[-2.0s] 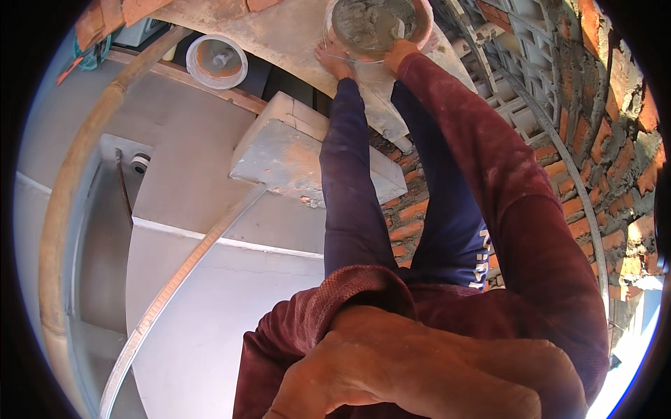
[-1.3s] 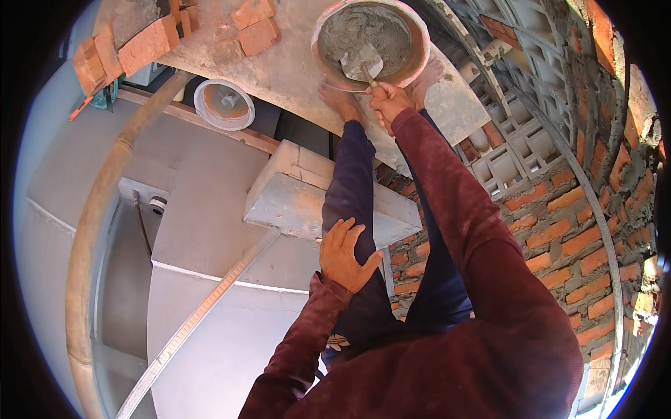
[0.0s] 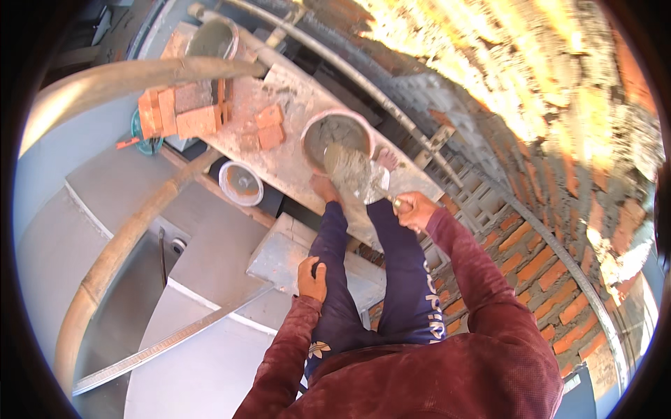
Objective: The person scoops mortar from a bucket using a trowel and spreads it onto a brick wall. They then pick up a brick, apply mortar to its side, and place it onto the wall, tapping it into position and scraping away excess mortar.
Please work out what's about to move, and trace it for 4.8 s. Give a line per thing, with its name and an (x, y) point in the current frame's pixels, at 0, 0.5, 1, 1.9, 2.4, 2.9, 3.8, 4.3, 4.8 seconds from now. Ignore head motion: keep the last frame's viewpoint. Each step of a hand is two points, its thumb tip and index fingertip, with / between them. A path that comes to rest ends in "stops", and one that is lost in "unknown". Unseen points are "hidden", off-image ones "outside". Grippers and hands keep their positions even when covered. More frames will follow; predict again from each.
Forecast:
steel trowel with wooden handle: (367, 183) hidden hidden hidden hidden (598, 96) (352, 125) (357, 150) (358, 164)
left hand: (321, 267)/(316, 259) (284, 21)/(364, 30) unknown
right hand: (402, 223)/(400, 217) (625, 291)/(639, 292) unknown

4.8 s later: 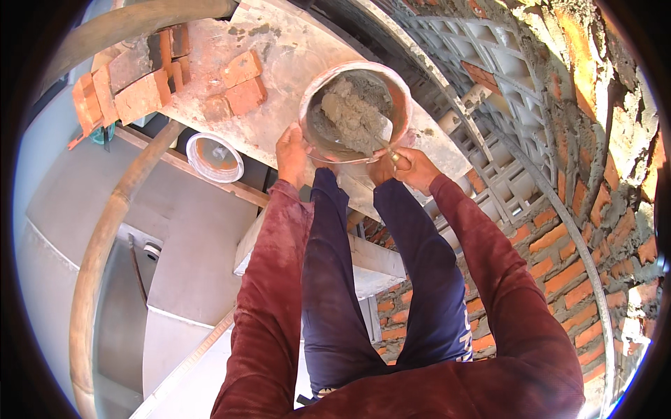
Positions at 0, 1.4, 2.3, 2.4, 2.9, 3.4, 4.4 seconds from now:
pinkish mortar bucket: (355, 112) (380, 164) stops

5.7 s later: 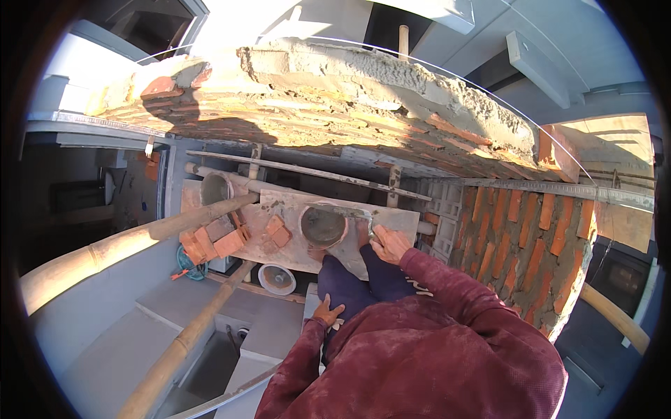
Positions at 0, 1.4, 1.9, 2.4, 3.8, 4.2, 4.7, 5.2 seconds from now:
steel trowel with wooden handle: (362, 218) (339, 226) (333, 236) (407, 219) (466, 129) (449, 125) (501, 168) (361, 228)
left hand: (343, 305)/(326, 294) (305, 230)/(307, 229) (297, 234)/(301, 234) (288, 268)/(289, 273) (285, 280)/(287, 281) (284, 279)/(286, 277) (289, 290)/(293, 290) (271, 289)/(272, 289)
right hand: (374, 243)/(379, 235) (348, 232)/(349, 228) (354, 247)/(349, 245) (441, 270)/(433, 259) (474, 172)/(468, 183) (463, 172)/(457, 182) (506, 221)/(505, 219) (373, 243)/(377, 234)

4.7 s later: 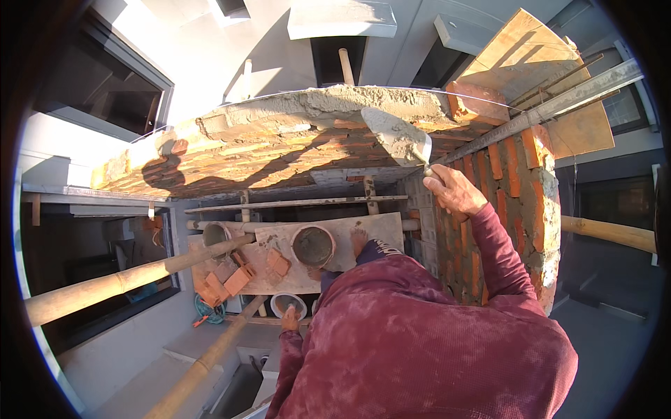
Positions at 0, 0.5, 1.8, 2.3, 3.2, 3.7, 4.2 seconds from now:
steel trowel with wooden handle: (404, 141) (331, 236) (296, 251) (287, 236) (404, 192) (474, 167) (522, 187)
orange brick: (238, 280) (238, 280) (246, 290) (236, 259) (302, 241) (394, 179) (405, 95)
left hand: (290, 307)/(295, 307) (276, 311)/(279, 312) (242, 307)/(251, 296) (220, 287)/(253, 258) (271, 268)/(280, 218) (362, 210)/(369, 154) (378, 119)/(390, 73)
right hand: (423, 183)/(428, 183) (344, 245)/(345, 237) (312, 272)/(311, 263) (322, 249)/(311, 239) (355, 220)/(374, 230) (436, 191)/(438, 201) (497, 236)/(490, 229)

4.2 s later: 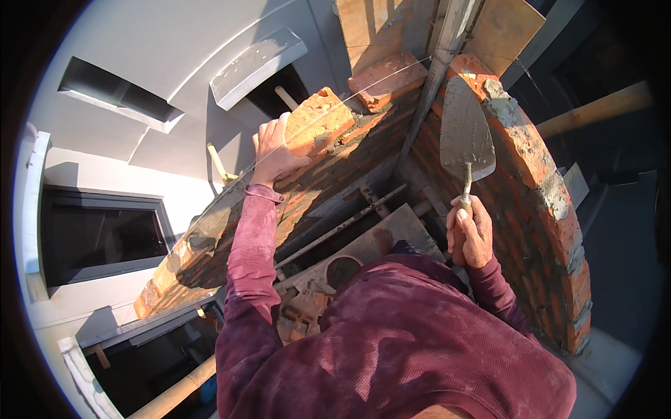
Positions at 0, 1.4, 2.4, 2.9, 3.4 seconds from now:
steel trowel with wooden handle: (467, 141) (315, 40) (305, 53) (335, 35) (341, 52)
left hand: (305, 161)/(289, 116) (307, 155)/(288, 115) (304, 159)/(279, 121) (303, 165)/(280, 131) (305, 162)/(282, 134)
right hand: (462, 211)/(456, 205) (317, 85)/(321, 76) (312, 85)/(314, 77) (330, 76)/(328, 70) (339, 85)/(339, 70)

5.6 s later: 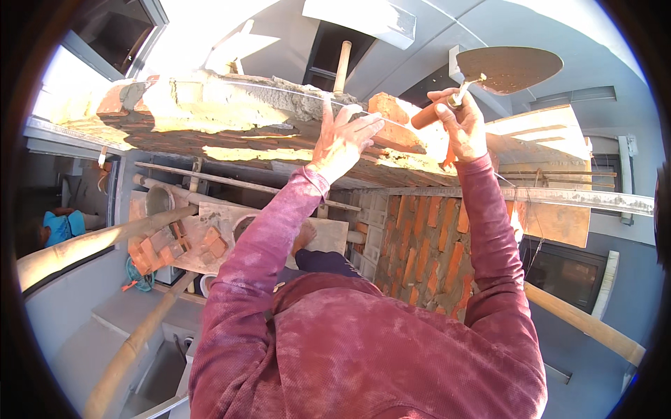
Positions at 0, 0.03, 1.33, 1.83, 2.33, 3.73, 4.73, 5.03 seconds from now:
steel trowel with wooden handle: (493, 75) (514, 80) (272, 253) (269, 251) (332, 242) (446, 226) (412, 44) (417, 44)
grey-stained brick: (161, 239) (161, 239) hidden (197, 277) (152, 199) (314, 97) (305, 108) (307, 117)
left hand: (374, 146)/(385, 125) (369, 157)/(380, 134) (160, 236)/(163, 241) (173, 269)/(181, 263) (124, 220)/(140, 168) (297, 117)/(339, 79) (274, 129)/(269, 59) (279, 123)/(280, 66)
right hand: (444, 104)/(444, 93) (451, 105)/(453, 92) (275, 274)/(279, 275) (279, 273)/(284, 272) (343, 278)/(348, 274) (428, 278)/(421, 271) (379, 81)/(384, 62) (385, 83)/(392, 61)

